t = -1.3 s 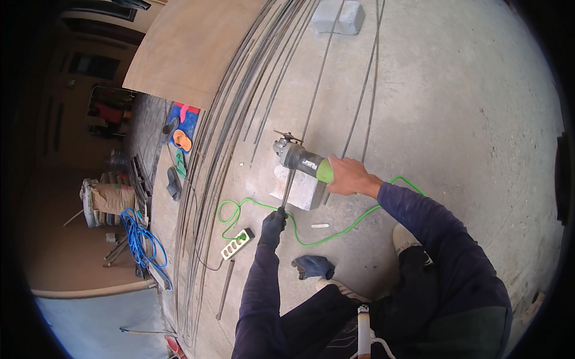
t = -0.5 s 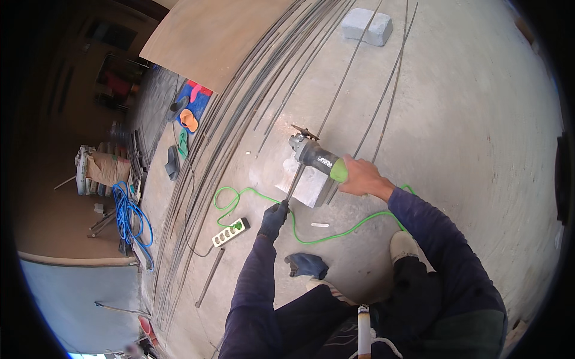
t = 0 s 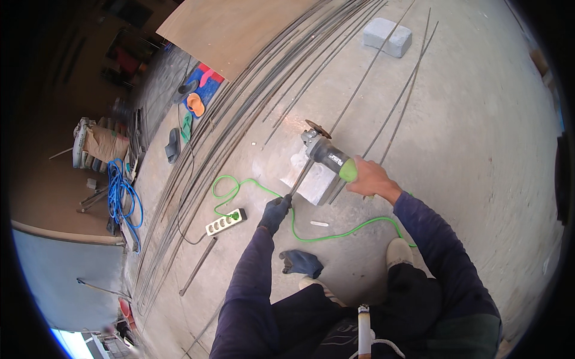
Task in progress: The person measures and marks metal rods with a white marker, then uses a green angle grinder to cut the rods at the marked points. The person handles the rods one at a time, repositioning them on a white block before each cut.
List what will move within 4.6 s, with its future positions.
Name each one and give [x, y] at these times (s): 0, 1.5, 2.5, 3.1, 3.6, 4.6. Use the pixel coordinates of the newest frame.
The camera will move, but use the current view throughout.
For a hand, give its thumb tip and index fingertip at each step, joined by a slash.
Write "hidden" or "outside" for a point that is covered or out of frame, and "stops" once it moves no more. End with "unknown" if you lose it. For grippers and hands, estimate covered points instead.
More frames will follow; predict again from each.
green angle grinder: [331, 156] [333, 156] [332, 156] [333, 155] [335, 152] [423, 136]
left hand: [290, 195]/[291, 206] [290, 195]/[292, 208] [290, 195]/[291, 208] [292, 195]/[293, 208] [293, 194]/[294, 205] [415, 183]/[404, 178]
right hand: [351, 186]/[357, 167] [352, 186]/[358, 166] [352, 186]/[358, 166] [352, 184]/[357, 164] [354, 182]/[359, 165] [415, 148]/[413, 149]

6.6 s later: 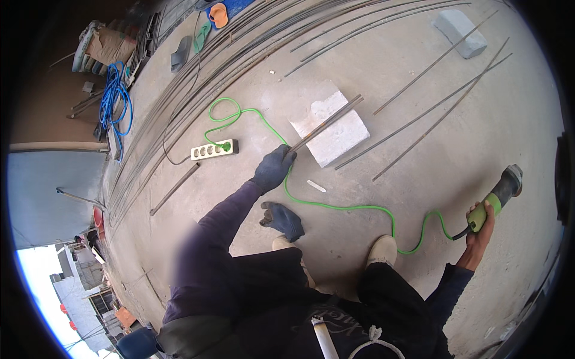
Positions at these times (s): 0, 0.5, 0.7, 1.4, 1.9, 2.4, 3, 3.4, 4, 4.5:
pair of long metal rods: [295, 148] [236, 204] [221, 214] [247, 204] [287, 188] stops
pair of thin metal rods: [438, 61] [438, 61] [438, 61] [444, 42] [449, 90] [427, 121] [425, 122] [446, 103] [454, 90] [431, 80]
left hand: [297, 156]/[290, 150] [237, 209]/[233, 208] [223, 207]/[218, 204] [403, 85]/[394, 87] [411, 128]/[402, 134] [403, 149]/[396, 139] [401, 155]/[393, 144] [412, 143]/[403, 136] [414, 129]/[407, 127] [358, 133]/[348, 143]

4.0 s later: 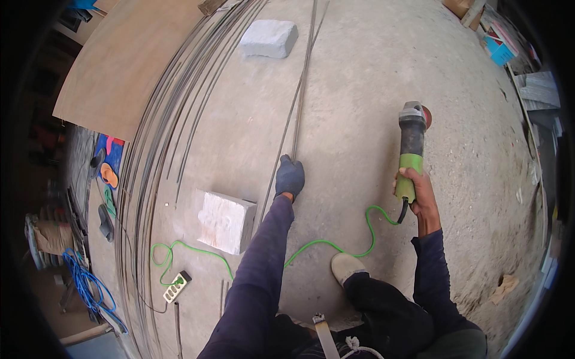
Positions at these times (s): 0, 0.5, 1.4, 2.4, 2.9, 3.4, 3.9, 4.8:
green angle grinder: [411, 151] [405, 149] [389, 150] [385, 150] [386, 151] [388, 151] [388, 151] [385, 155]
pair of thin metal rods: [303, 90] [260, 120] [226, 270] [234, 259] [228, 261] [228, 261] [230, 251] [228, 254]
left hand: [294, 159]/[289, 161] [240, 221]/[243, 230] [231, 356]/outside [246, 346]/[241, 347] [247, 346]/[234, 343] [231, 268]/[207, 255] [241, 262]/[235, 261] [231, 254]/[239, 265]
right hand: [403, 169]/[401, 167] [399, 168]/[396, 167] [383, 171]/[381, 166] [388, 168]/[385, 163] [384, 171]/[382, 165] [384, 174]/[380, 169] [385, 173]/[381, 171] [382, 180]/[380, 174]

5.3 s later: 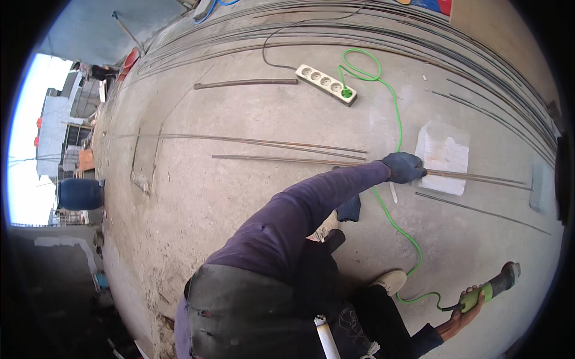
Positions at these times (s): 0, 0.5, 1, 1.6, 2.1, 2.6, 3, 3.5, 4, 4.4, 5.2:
green angle grinder: [491, 288] [498, 281] [495, 278] [499, 270] [499, 268] [502, 255] [495, 255] [494, 249] [486, 219] [463, 188] [457, 181]
pair of thin metal rods: [386, 166] [376, 168] [398, 163] [381, 160] [383, 160] [496, 239] [496, 239] [496, 239] [435, 186] [435, 182] [436, 180]
left hand: [423, 173]/[412, 171] [423, 174]/[415, 172] [354, 161]/[348, 165] [321, 156]/[316, 163] [325, 148]/[319, 156] [454, 266]/[459, 251] [460, 267]/[458, 262] [453, 269]/[447, 264] [395, 166]/[389, 149] [393, 158]/[387, 154] [393, 158]/[388, 153]
right hand: [483, 289]/[481, 283] [492, 283]/[490, 276] [482, 283]/[481, 278] [484, 277]/[482, 272] [483, 275]/[483, 269] [490, 255]/[489, 251] [482, 253]/[481, 251] [476, 249]/[480, 248] [461, 241]/[471, 236] [443, 222]/[458, 215] [439, 217]/[454, 209]

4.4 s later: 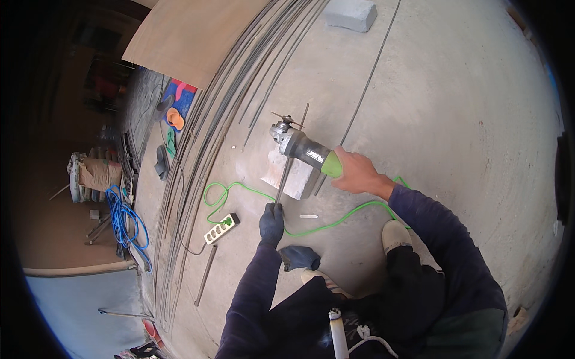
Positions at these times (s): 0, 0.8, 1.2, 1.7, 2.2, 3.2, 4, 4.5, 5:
pair of thin metal rods: [279, 196] [278, 194] [277, 194] [271, 203] [269, 206] [269, 206] [272, 205] stops

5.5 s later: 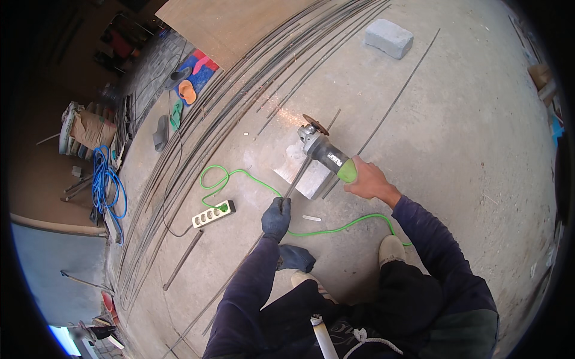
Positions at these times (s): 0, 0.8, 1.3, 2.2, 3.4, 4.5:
green angle grinder: [329, 155] [329, 156] [330, 156] [387, 129] [499, 232] [491, 232]
pair of thin metal rods: [287, 197] [287, 197] [287, 197] [282, 215] [279, 211] [269, 228]
left hand: [288, 200]/[284, 202] [288, 201]/[283, 202] [288, 201]/[283, 203] [370, 195]/[359, 183] [275, 226]/[266, 217] [256, 256]/[250, 257]
right hand: [348, 187]/[354, 166] [349, 187]/[355, 167] [348, 187]/[354, 167] [376, 146]/[373, 145] [485, 246]/[495, 252] [465, 211]/[479, 205]

